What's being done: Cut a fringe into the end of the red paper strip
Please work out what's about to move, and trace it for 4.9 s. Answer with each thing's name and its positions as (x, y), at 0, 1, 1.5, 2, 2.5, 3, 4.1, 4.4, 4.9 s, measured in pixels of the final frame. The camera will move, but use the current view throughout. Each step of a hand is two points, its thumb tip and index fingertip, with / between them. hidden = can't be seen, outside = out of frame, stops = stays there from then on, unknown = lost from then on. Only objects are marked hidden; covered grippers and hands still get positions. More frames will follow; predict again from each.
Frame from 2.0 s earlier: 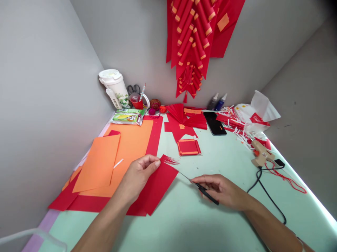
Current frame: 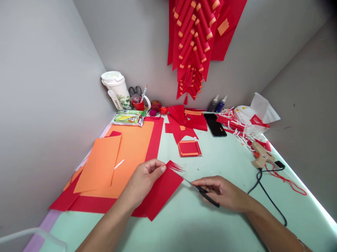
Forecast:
red paper strip with fringe: (163, 190) (165, 192) (165, 193) (166, 193) (166, 194) (167, 193) (168, 196) (167, 197) (166, 195)
left hand: (168, 165)/(165, 172) (170, 168)/(168, 175) (171, 168)/(168, 175) stops

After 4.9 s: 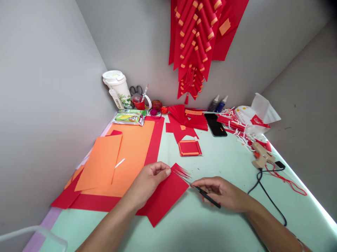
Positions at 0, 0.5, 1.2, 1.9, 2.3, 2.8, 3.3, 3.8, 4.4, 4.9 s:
red paper strip with fringe: (166, 194) (162, 183) (162, 183) (163, 184) (163, 184) (163, 184) (162, 184) (164, 187) (166, 189) (166, 189)
left hand: (174, 169)/(169, 176) (162, 161)/(161, 167) (164, 162)/(162, 168) (164, 163)/(162, 169) (164, 162)/(162, 169) (163, 162)/(161, 169) (163, 161)/(161, 169) (165, 163)/(163, 172) (169, 165)/(167, 173) (169, 166)/(167, 173)

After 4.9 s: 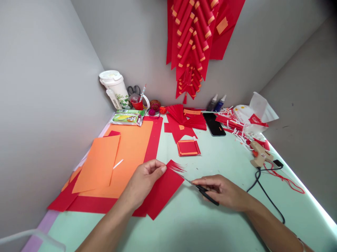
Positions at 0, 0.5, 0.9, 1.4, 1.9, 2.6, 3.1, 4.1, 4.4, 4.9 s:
red paper strip with fringe: (164, 189) (165, 191) (165, 192) (166, 193) (167, 192) (168, 194) (167, 196) (160, 184) stops
left hand: (168, 166)/(165, 173) (171, 168)/(168, 175) (171, 168)/(168, 176) (172, 169)/(169, 178) (172, 169)/(169, 177) (173, 170)/(170, 178) (172, 170)/(170, 179) (160, 163)/(159, 166) (161, 163)/(159, 168) unknown

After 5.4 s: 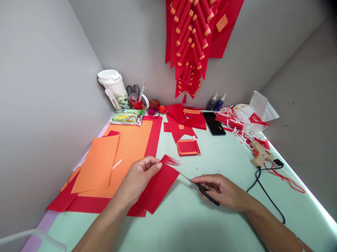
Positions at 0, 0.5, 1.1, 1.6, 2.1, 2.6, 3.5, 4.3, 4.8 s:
red paper strip with fringe: (161, 184) (161, 184) (161, 184) (163, 187) (163, 188) (164, 191) (165, 192) stops
left hand: (162, 164)/(160, 169) (163, 163)/(160, 170) (163, 163)/(160, 170) (166, 165)/(162, 173) (166, 166)/(162, 173) (169, 169)/(166, 176) (171, 170)/(168, 178) stops

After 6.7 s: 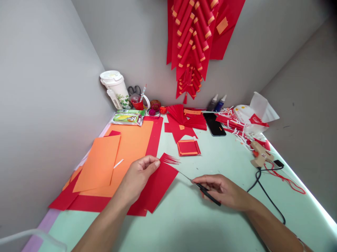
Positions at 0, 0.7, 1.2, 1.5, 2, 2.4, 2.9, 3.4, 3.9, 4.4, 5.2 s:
red paper strip with fringe: (160, 182) (161, 184) (161, 183) (161, 184) (163, 187) (163, 187) (165, 189) (166, 192) stops
left hand: (161, 161)/(159, 168) (163, 163)/(161, 170) (162, 162)/(160, 170) (163, 162)/(161, 170) (166, 164)/(163, 172) (166, 164)/(163, 172) (169, 166)/(167, 175) (171, 169)/(169, 177) stops

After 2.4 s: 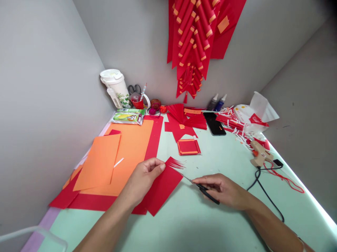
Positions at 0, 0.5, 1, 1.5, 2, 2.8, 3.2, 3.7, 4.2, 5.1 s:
red paper strip with fringe: (164, 186) (165, 188) (167, 191) (167, 191) (167, 191) (166, 192) (167, 195) (165, 196) (166, 197) (155, 183)
left hand: (166, 163)/(163, 172) (169, 166)/(167, 174) (171, 168)/(170, 176) (172, 168)/(170, 177) (172, 169)/(169, 177) (171, 169)/(170, 178) (172, 171)/(170, 178) (173, 172)/(171, 179) (173, 172)/(171, 179) (161, 161)/(159, 165)
right hand: (203, 193)/(191, 184) (202, 194)/(190, 184) (203, 196)/(189, 186) (202, 196)/(190, 186) (201, 195)/(189, 183) (201, 197)/(188, 185) (199, 198)/(188, 185) (197, 197)/(186, 186) (197, 197)/(186, 186) (201, 192)/(191, 185)

